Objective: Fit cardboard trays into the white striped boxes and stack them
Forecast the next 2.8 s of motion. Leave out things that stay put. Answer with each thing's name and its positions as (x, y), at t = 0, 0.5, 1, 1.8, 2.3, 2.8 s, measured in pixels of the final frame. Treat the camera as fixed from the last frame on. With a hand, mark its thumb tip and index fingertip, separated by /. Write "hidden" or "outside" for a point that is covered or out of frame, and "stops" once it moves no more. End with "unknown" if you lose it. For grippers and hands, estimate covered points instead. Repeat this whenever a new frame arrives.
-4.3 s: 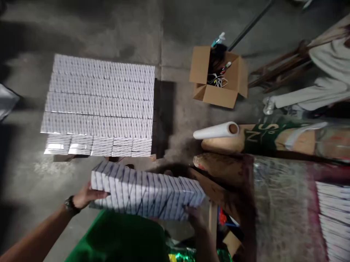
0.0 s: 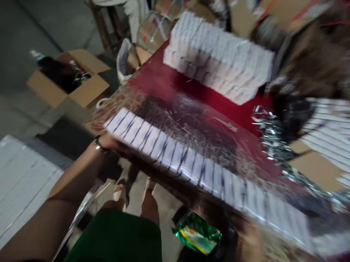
row of white striped boxes: hidden (127, 216) outside outside outside outside

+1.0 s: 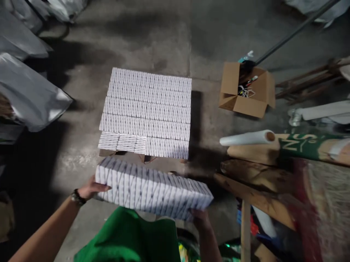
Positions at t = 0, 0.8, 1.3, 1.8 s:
row of white striped boxes: (153, 189) (119, 140) (119, 140) (122, 143)
left hand: (110, 187)/(113, 177) (101, 137)/(102, 138) (105, 136)/(104, 138) (107, 136)/(107, 139)
right hand: (189, 204)/(189, 197) (138, 144)/(141, 145) (143, 141)/(144, 146) (141, 148)/(138, 152)

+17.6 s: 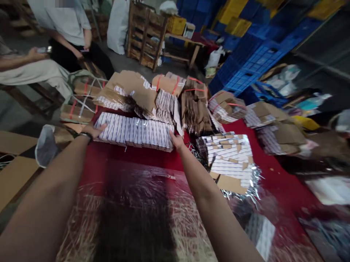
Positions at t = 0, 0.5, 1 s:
row of white striped boxes: hidden (121, 191) outside

